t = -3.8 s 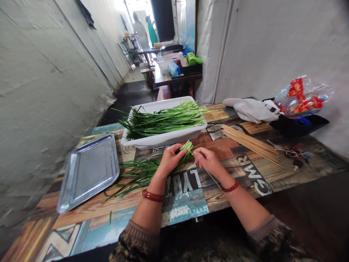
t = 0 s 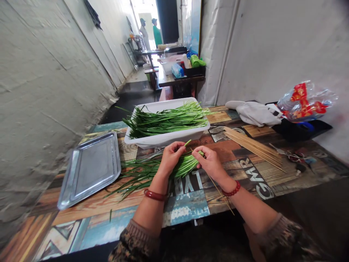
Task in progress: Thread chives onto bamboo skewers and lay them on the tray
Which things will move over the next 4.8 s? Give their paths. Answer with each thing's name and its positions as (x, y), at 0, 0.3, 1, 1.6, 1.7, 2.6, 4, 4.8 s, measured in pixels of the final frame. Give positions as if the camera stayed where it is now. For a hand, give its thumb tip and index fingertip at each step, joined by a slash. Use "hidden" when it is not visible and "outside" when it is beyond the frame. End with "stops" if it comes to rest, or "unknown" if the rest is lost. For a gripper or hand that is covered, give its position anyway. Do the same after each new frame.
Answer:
bamboo skewer: (215, 185) (215, 184) (216, 186) (216, 185) (216, 185) (216, 186) (221, 195) (221, 189)
single chive stalk: (170, 154) (173, 155) (176, 156) (177, 156) (177, 156) (177, 156) hidden hidden
left hand: (186, 148)/(187, 147) (188, 149)/(189, 149) (191, 151)/(192, 151) (191, 150)/(192, 151) (191, 150)/(192, 151) (192, 152)/(192, 154) (189, 155)/(192, 156) (189, 148)/(191, 149)
right hand: (194, 154)/(193, 156) (196, 154)/(193, 153) (195, 154)/(193, 153) (195, 154)/(192, 152) (195, 154)/(192, 152) (196, 154)/(196, 148) (198, 162)/(198, 165) (196, 153)/(194, 154)

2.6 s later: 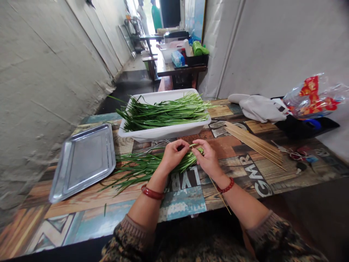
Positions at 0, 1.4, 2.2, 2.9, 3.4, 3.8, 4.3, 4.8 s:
bamboo skewer: (213, 183) (219, 192) (218, 186) (213, 178) (213, 177) (213, 177) (213, 179) (212, 181)
right hand: (194, 149)/(194, 143) (196, 157)/(195, 160) (194, 148)/(191, 149) (193, 145)/(190, 144) (193, 146)/(189, 144) (193, 146)/(190, 145) (193, 146)/(194, 139) (198, 143)/(193, 143)

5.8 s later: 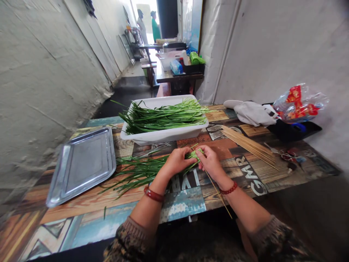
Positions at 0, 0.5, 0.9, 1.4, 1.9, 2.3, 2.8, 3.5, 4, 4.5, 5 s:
bamboo skewer: (214, 186) (217, 194) (217, 194) (218, 192) (215, 187) (215, 187) (216, 188) (215, 188) (214, 188) (215, 186) (217, 185)
left hand: (195, 159)/(193, 157) (185, 152)/(186, 151) (183, 150)/(185, 150) (187, 148)/(190, 149) (190, 149)/(192, 151) (190, 149)/(193, 151) (191, 149)/(193, 151) (192, 151)/(194, 154) (191, 151)/(193, 154) (192, 152)/(191, 151) (193, 153)/(190, 155)
right hand: (196, 151)/(196, 152) (198, 156)/(197, 158) (197, 154)/(197, 157) (197, 153)/(195, 152) (197, 153)/(194, 151) (197, 153)/(193, 151) (198, 154)/(193, 151) (198, 154)/(198, 144) (198, 153)/(198, 148) (209, 146)/(200, 145) (197, 152)/(195, 150)

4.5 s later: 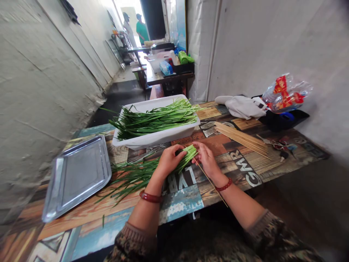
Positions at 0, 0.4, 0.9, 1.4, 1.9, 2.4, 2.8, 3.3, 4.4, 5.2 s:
bamboo skewer: (210, 183) (212, 182) (214, 194) (211, 189) (214, 187) (213, 185) (212, 184) (212, 192) (214, 197) (211, 202)
left hand: (186, 152)/(185, 151) (187, 153)/(184, 155) (182, 155)/(183, 154) (184, 163)/(184, 162) (178, 148)/(178, 148) (178, 147)/(181, 147) (180, 149)/(181, 150) (182, 149)/(181, 151) (181, 149)/(181, 149) (181, 149)/(183, 147)
right hand: (201, 145)/(193, 145) (191, 152)/(189, 149) (191, 162)/(190, 163) (187, 165)/(189, 168) (190, 154)/(190, 156) (190, 153)/(187, 152) (190, 152)/(187, 151) (192, 150)/(191, 145) (201, 148)/(199, 143) (194, 164)/(195, 158)

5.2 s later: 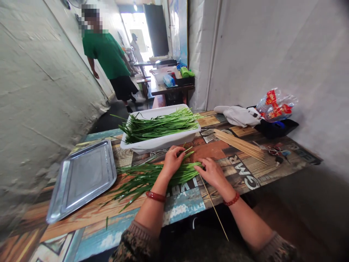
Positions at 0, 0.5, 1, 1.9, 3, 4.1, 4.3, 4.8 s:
bunch of green chives: (154, 178) (155, 178) (153, 175) (156, 172) (170, 168) stops
bamboo skewer: (213, 204) (212, 199) (210, 177) (210, 179) (226, 179) (222, 181) stops
single chive stalk: (171, 157) (170, 157) (168, 158) (169, 157) (187, 150) (183, 153) stops
left hand: (184, 153)/(186, 151) (182, 152)/(184, 151) (181, 150)/(181, 150) (183, 149)/(183, 151) (201, 145)/(199, 146) (198, 148)/(199, 149) stops
right hand: (196, 167)/(196, 162) (193, 161)/(193, 161) (185, 151)/(183, 152) (189, 151)/(187, 151) (205, 149)/(201, 148) (203, 150)/(199, 149) stops

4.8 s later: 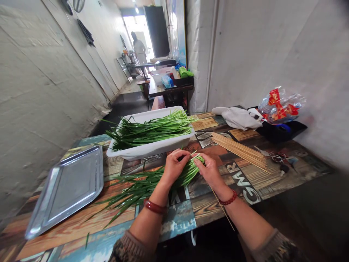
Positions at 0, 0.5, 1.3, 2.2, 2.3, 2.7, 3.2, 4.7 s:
bunch of green chives: (155, 181) (155, 181) (156, 181) (155, 180) (154, 180) (154, 181) (154, 182) (148, 185)
bamboo skewer: (217, 196) (216, 195) (217, 196) (216, 196) (216, 195) (215, 196) (215, 197) (210, 188)
left hand: (189, 155)/(192, 156) (189, 155)/(192, 157) (190, 155)/(192, 157) (189, 156)/(192, 158) (189, 156)/(191, 158) (188, 157)/(191, 158) (190, 157)/(193, 159) (184, 155)/(181, 157)
right hand: (195, 159)/(191, 157) (195, 159)/(192, 158) (195, 159)/(191, 157) (195, 159)/(195, 152) (195, 159)/(195, 148) (196, 159)/(195, 151) (195, 159)/(196, 154) (192, 164)/(193, 170)

